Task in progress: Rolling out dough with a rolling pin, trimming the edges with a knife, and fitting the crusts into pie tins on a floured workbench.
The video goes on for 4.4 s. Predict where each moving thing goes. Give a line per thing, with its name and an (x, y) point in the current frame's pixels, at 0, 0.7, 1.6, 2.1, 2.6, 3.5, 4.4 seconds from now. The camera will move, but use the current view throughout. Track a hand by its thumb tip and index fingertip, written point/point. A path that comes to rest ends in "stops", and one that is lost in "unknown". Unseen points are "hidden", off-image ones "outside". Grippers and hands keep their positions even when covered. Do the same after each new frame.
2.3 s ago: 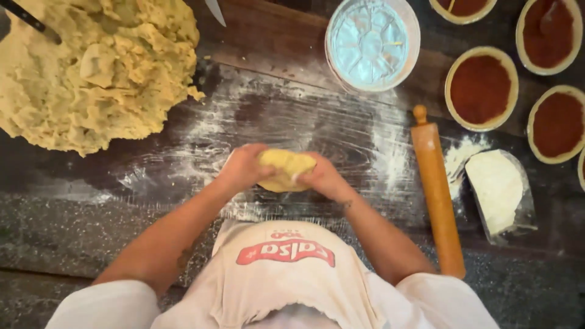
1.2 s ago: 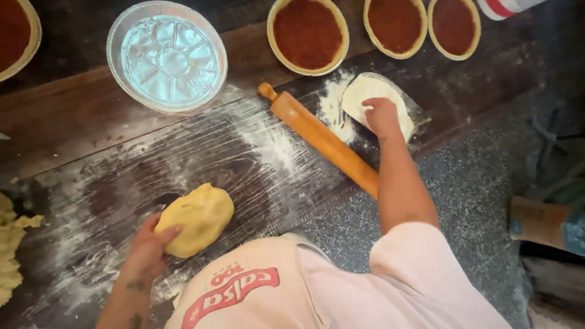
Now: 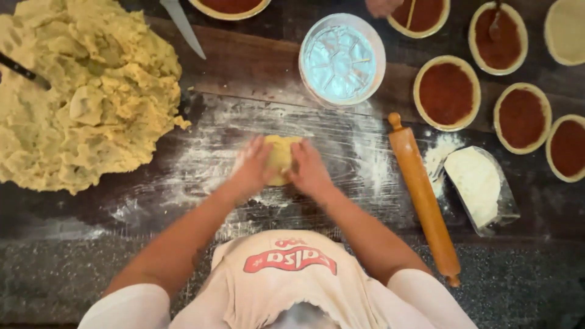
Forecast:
round piece of yellow dough: (281, 160) (277, 180) (276, 176) (278, 177) (280, 179) (279, 183) (279, 184)
left hand: (271, 167)/(265, 144) (283, 209)/(289, 171) (291, 203)/(305, 172) (294, 200)/(308, 170) (301, 199)/(312, 172) (196, 234)/(201, 229) (307, 232)/(310, 189)
right hand: (287, 174)/(293, 147) (277, 204)/(271, 174) (428, 157)/(426, 163) (450, 181)/(448, 180) (546, 197)/(523, 198) (286, 183)/(293, 170) (402, 209)/(428, 189)

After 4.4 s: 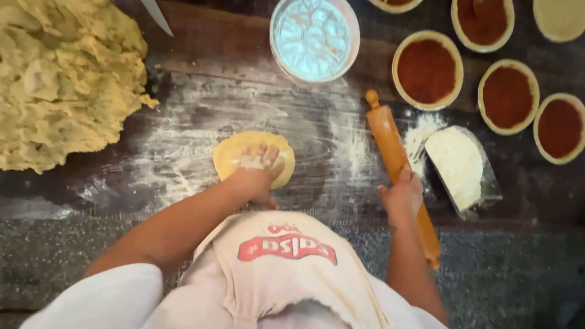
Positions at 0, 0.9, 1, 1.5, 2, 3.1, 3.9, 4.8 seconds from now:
wooden rolling pin: (402, 178) (249, 154) (248, 152) (255, 138) (254, 161) (268, 99) (264, 159) (252, 190)
left hand: (278, 205)/(283, 163) (152, 132)/(159, 140) (153, 133)/(156, 137) (147, 117)/(152, 127) (154, 138)/(156, 150) (162, 64)/(165, 75) (160, 129)/(161, 143) (151, 174)/(152, 186)
right hand: (381, 185)/(408, 164) (286, 165)/(296, 146) (329, 153)/(333, 150) (357, 145)/(356, 146) (350, 158)/(345, 169) (369, 116)/(369, 118) (365, 154)/(364, 161) (352, 184)/(352, 198)

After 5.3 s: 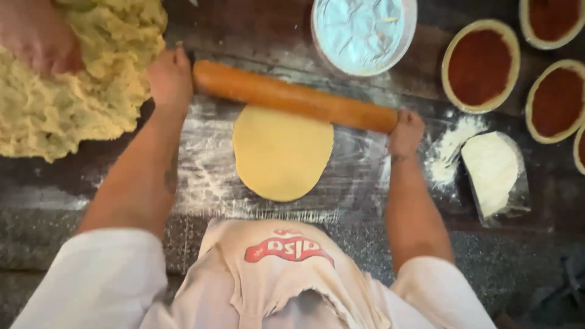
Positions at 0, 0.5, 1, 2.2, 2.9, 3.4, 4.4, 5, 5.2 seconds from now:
round piece of yellow dough: (282, 148) (282, 148) (282, 148) (280, 157) (290, 154) (295, 155) stops
wooden rolling pin: (294, 99) (283, 149) (275, 183) (392, 204) (350, 182) (282, 168) (295, 116) (296, 99) (291, 144)
left hand: (179, 48)/(179, 70) (180, 106)/(177, 117) (174, 147)/(172, 161) (292, 113)/(285, 96) (265, 156)/(260, 153) (173, 134)/(175, 132) (188, 80)/(184, 97) (183, 70)/(182, 82) (184, 104)/(182, 119)
right hand: (402, 109)/(399, 123) (388, 154)/(385, 163) (378, 190)/(375, 196) (362, 234)/(397, 217) (353, 228)/(372, 198) (368, 177)/(371, 171) (399, 121)/(395, 126) (402, 105)/(400, 108) (395, 140)/(388, 149)

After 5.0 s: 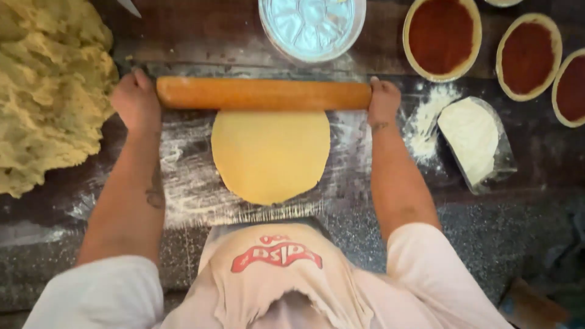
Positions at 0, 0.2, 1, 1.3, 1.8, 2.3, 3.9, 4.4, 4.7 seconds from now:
wooden rolling pin: (264, 94) (266, 140) (266, 103) (267, 125) (265, 164) (264, 185) (286, 203) (368, 163) (377, 136)
left hand: (143, 80)/(144, 93) (149, 114)/(149, 131) (143, 74)/(143, 88) (146, 93)/(148, 102) (152, 139)/(153, 150) (152, 160)/(152, 165) unknown
right hand: (372, 84)/(372, 89) (371, 122)/(366, 132) (375, 95)/(374, 104) (378, 113)/(375, 121) (374, 151)/(369, 160) (369, 171)/(366, 173) (319, 195)/(325, 178) (344, 209)/(363, 190) (362, 179)/(381, 165)

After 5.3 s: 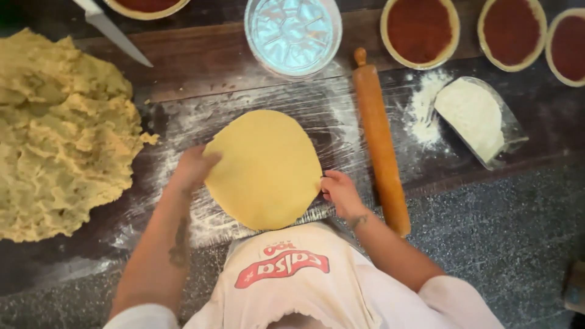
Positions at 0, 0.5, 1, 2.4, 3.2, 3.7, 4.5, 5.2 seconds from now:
round piece of yellow dough: (263, 170) (239, 182) (265, 163) (262, 158) (262, 158) (262, 158) (262, 158) (268, 189)
wooden rolling pin: (381, 149) (381, 149) (381, 149) (274, 112) (267, 99) (274, 144) (265, 117) (276, 192)
left hand: (222, 155)/(220, 153) (200, 191)/(198, 191) (232, 181)/(232, 182) (173, 105)/(173, 112) (160, 95)/(161, 105) (167, 144)/(170, 153) (160, 117)/(164, 122) (176, 201)/(179, 203)
right hand: (318, 182)/(323, 175) (286, 189)/(286, 184) (320, 160)/(324, 153) (378, 90)/(373, 104) (371, 82)/(369, 97) (370, 116)/(369, 127) (369, 95)/(363, 103) (370, 165)/(368, 171)

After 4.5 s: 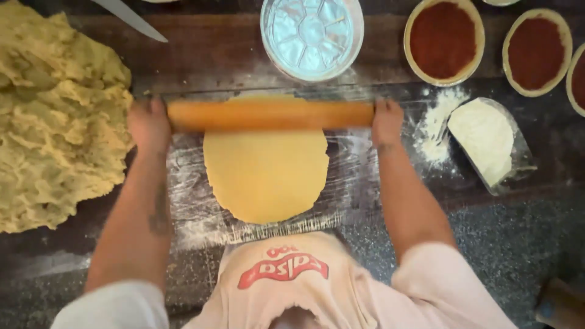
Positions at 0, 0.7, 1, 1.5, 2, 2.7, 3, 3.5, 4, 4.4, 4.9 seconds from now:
round piece of yellow dough: (265, 159) (267, 190) (271, 170) (275, 137) (275, 137) (272, 146) (272, 145) (285, 161) (297, 167) (287, 174) (275, 170)
wooden rolling pin: (271, 115) (275, 197) (274, 149) (356, 220) (387, 201) (389, 166) stops
left hand: (156, 102)/(160, 107) (169, 194)/(171, 196) (153, 132)/(156, 142) (269, 182)/(265, 186) (363, 136)/(364, 119) (245, 120)/(244, 98) (244, 130)/(244, 107) (241, 171)/(240, 160) (260, 198)/(254, 181) (259, 195)/(254, 180) (246, 182)/(248, 179)
right hand: (382, 101)/(375, 108) (375, 175)/(371, 180) (385, 142)/(380, 148) (431, 240)/(431, 261) (414, 281)/(409, 292) (323, 166)/(333, 159) (312, 163)/(316, 159) (326, 166)/(328, 152) (280, 163)/(285, 149) (287, 148)/(290, 146) (324, 156)/(332, 147)

